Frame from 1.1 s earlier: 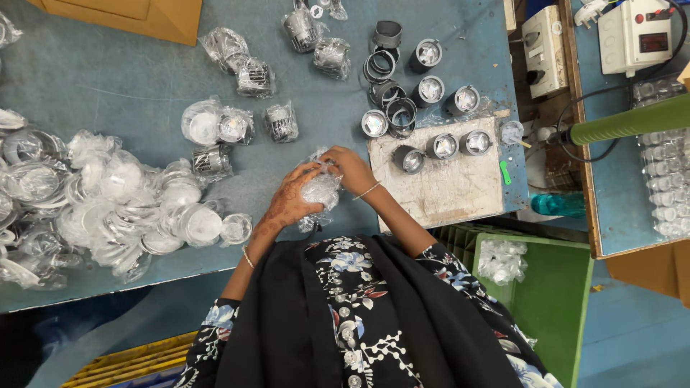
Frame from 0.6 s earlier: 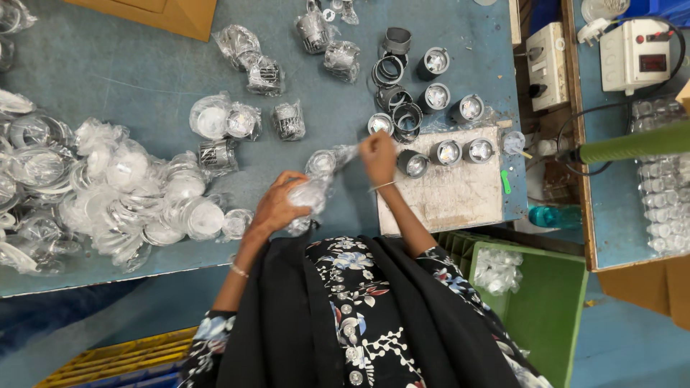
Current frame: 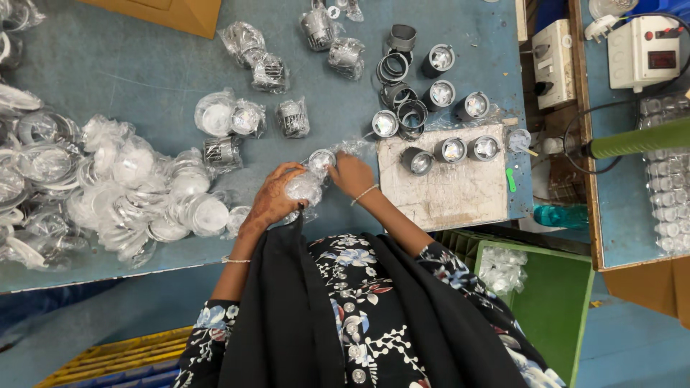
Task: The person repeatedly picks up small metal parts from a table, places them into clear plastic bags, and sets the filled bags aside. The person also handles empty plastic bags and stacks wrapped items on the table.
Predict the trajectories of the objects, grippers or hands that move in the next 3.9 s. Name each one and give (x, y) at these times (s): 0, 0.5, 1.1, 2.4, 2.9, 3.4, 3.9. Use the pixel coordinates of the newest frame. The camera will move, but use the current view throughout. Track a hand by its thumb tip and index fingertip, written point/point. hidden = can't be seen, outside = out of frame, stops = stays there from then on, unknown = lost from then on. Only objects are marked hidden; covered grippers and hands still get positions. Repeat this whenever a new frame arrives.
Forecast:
bunch of crumpled clear plastic bags: (303, 191) (315, 193) (269, 172) (299, 156) (256, 177) (300, 185) (320, 193)
dark cylindrical metal lamp housing: (321, 163) (343, 154) (453, 120) stops
cylindrical metal lamp housing with reflector: (293, 119) (293, 119) (293, 119) (293, 119) (298, 116) (309, 152) (325, 170)
left hand: (306, 205)/(305, 172) (317, 208)/(317, 176) (276, 189)/(268, 155) (311, 163)/(304, 131) (260, 168)/(254, 153) (306, 198)/(292, 151) (318, 212)/(321, 172)
right hand: (327, 165)/(339, 161) (351, 151)/(358, 153) (460, 112)/(465, 119) (298, 180)/(298, 135) (294, 131)/(304, 91) (327, 173)/(312, 159) (334, 178)/(334, 171)

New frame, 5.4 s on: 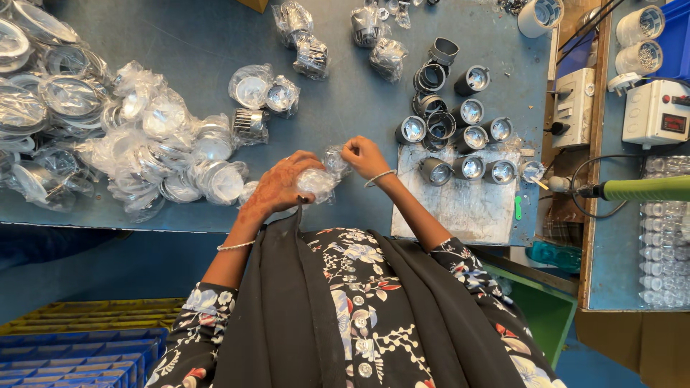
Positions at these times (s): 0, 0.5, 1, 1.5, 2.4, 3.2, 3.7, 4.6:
bunch of crumpled clear plastic bags: (315, 183) (321, 176) (295, 174) (293, 173) (291, 176) (311, 174) (328, 172) (327, 168)
cylindrical metal lamp housing with reflector: (335, 162) (334, 163) (316, 150) (320, 148) hidden (398, 99) stops
plastic-wrapped metal lamp housing: (387, 58) (387, 58) (387, 58) (387, 58) (387, 53) (325, 134) (332, 131) (327, 145)
left hand: (310, 201)/(322, 171) (315, 193)/(324, 159) (297, 188)/(299, 159) (292, 185)/(293, 157) (291, 191)/(295, 166) (306, 191)/(309, 135) (322, 188)/(322, 135) (330, 181)/(317, 155)
right hand: (340, 154)/(344, 156) (351, 154)/(345, 157) (366, 155)/(365, 146) (318, 150)/(319, 141) (374, 45)/(402, 49) (332, 142)/(332, 124) (340, 121)/(340, 125) (336, 128)/(337, 134)

